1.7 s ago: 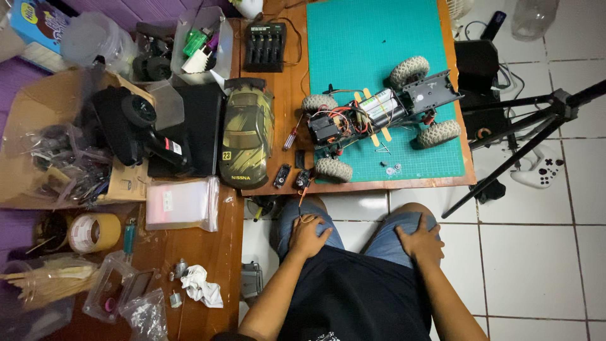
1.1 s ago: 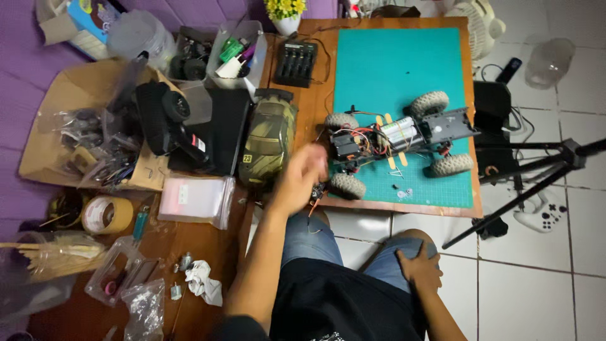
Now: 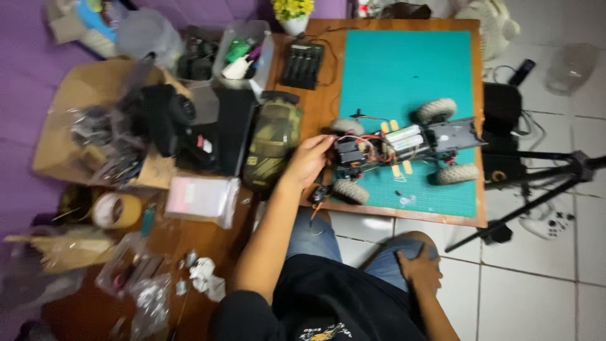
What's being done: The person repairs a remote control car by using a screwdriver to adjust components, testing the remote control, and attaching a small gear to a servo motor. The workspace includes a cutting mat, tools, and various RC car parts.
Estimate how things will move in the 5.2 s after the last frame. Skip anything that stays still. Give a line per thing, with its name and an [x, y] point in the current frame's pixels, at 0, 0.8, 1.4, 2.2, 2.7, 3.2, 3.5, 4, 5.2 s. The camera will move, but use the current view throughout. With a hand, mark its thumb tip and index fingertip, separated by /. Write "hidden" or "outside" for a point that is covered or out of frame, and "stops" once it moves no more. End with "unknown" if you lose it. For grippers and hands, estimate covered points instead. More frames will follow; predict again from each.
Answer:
black pistol-grip remote control: [176, 123] [180, 127] [236, 229] [404, 295] [403, 293] [403, 289] [404, 289] [402, 288] [399, 286]
left hand: [331, 137]/[340, 139] [208, 132]/[187, 129] [258, 211]/[268, 217] [392, 299]/[399, 292] [388, 301]/[398, 287] [395, 302]/[398, 298] [394, 302]/[401, 290] [394, 304]/[397, 301] [395, 301]/[400, 296]
right hand: [397, 252]/[429, 243] [396, 260]/[427, 251] [397, 276]/[400, 263] [388, 283]/[448, 253] [390, 283]/[439, 255] [392, 291]/[435, 257] [396, 289]/[436, 258] [400, 287]/[437, 260] [399, 288]/[432, 260]

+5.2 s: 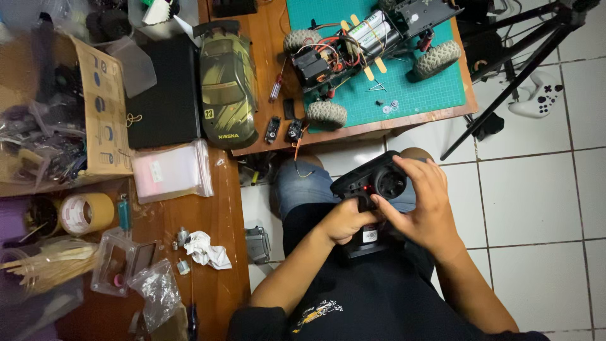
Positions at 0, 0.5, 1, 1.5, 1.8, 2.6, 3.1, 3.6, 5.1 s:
black pistol-grip remote control: [369, 193] [370, 193] [371, 193] [370, 193] [370, 193] [369, 194] [369, 194] [366, 193] [298, 195]
left hand: [382, 216]/[385, 210] [382, 215]/[388, 209] [381, 217]/[387, 212] [379, 215]/[386, 209] [380, 215]/[386, 209] [379, 216]/[384, 211] [383, 216]/[387, 208] [376, 214]/[382, 204] [304, 204]/[313, 196]
right hand: [376, 198]/[398, 158] [381, 197]/[396, 159] [379, 197]/[397, 159] [382, 201]/[394, 161] [383, 203]/[391, 161] [383, 204]/[389, 162] [381, 193]/[409, 153] [381, 202]/[388, 165] [370, 188]/[383, 149]

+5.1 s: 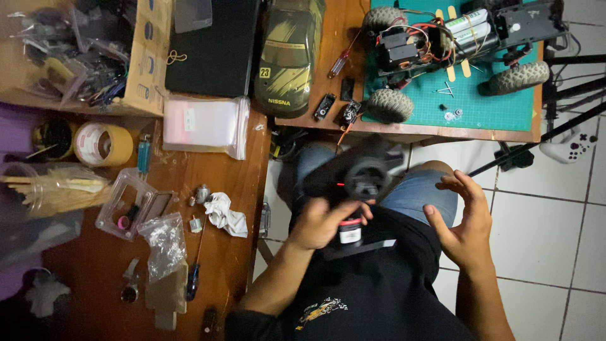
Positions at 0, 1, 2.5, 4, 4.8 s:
black pistol-grip remote control: [350, 189] [190, 96] [164, 22] outside outside
left hand: [355, 201]/[364, 195] [158, 101]/[156, 93] [169, 62]/[171, 55] [327, 121]/[315, 109] [349, 129]/[338, 115]
right hand: [425, 205]/[458, 171] [394, 192]/[397, 172] [355, 14]/[359, 35] [376, 41]/[367, 39] [376, 43]/[369, 39]

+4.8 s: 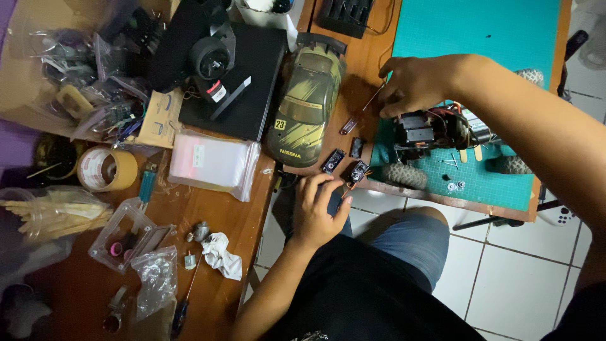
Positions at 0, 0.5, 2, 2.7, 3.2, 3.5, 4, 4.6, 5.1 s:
small black servo with orange wire: [358, 171] [358, 171] [358, 171] [358, 171] [358, 171] [358, 171] [358, 171] [358, 171] [345, 183]
left hand: [349, 198]/[340, 182] [400, 188]/[390, 166] [347, 206]/[342, 195] [341, 205]/[334, 193] [344, 205]/[337, 193] [346, 204]/[339, 189] [346, 206]/[334, 187] [350, 204]/[332, 185] [350, 193]/[337, 179]
right hand: [385, 116]/[378, 106] [381, 118]/[383, 112] [417, 257]/[435, 247] [418, 247]/[443, 244] [418, 246]/[442, 244] [416, 246]/[442, 243] [416, 245]/[441, 242] [417, 249]/[435, 241] [411, 247]/[426, 239]

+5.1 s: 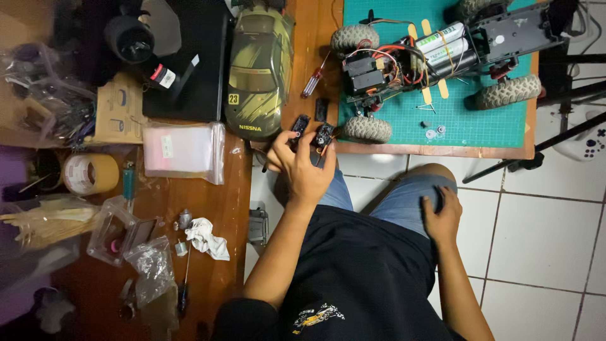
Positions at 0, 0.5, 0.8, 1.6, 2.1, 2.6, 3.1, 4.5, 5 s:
small black servo with orange wire: [323, 136] [323, 142] [374, 189] [442, 206] [459, 204] [457, 204] [459, 202] [434, 212] [404, 195]
left hand: [332, 146]/[315, 134] [333, 153]/[315, 143] [375, 203]/[360, 184] [439, 224]/[436, 189] [436, 171]/[434, 156] [439, 153]/[438, 139] [434, 151]/[432, 138] [357, 160]/[349, 138] [339, 155]/[335, 135]
right hand: [425, 197]/[440, 186] [429, 197]/[440, 187] [411, 206]/[411, 187] [446, 219]/[440, 194] [458, 215]/[454, 193] [456, 214]/[453, 192] [457, 214]/[456, 192] [435, 222]/[439, 199] [412, 202]/[409, 185]

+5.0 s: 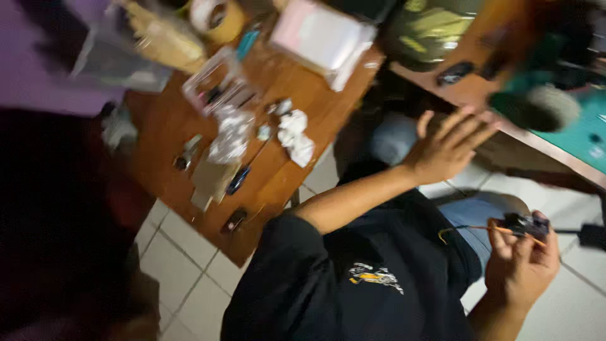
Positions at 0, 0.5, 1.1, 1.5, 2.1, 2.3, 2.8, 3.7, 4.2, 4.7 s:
small black servo with orange wire: [524, 226] [505, 204] [515, 209] [505, 197] [499, 197] [497, 195] [505, 201] [541, 267] [538, 266] [536, 263]
crumpled white tissue: [295, 137] [295, 137] [295, 137] [303, 134] [248, 130] [267, 146] [277, 151] [363, 167] stops
small whitish plastic gear: outside outside outside outside outside outside outside outside outside [600, 211]
left hand: [471, 149]/[496, 125] [457, 163]/[489, 129] [409, 170]/[416, 151] [299, 137]/[286, 126] [247, 135]/[237, 132] [266, 150]/[257, 144] [289, 149]/[267, 133] [596, 225]/outside [605, 215]/outside outside
right hand: [526, 238]/[529, 223] [508, 220]/[511, 205] [517, 223]/[518, 210] [507, 212]/[507, 201] [501, 213]/[503, 198] [502, 209]/[502, 195] [510, 215]/[512, 196] [544, 281]/[550, 261] [540, 278]/[550, 260] [538, 276]/[547, 259]

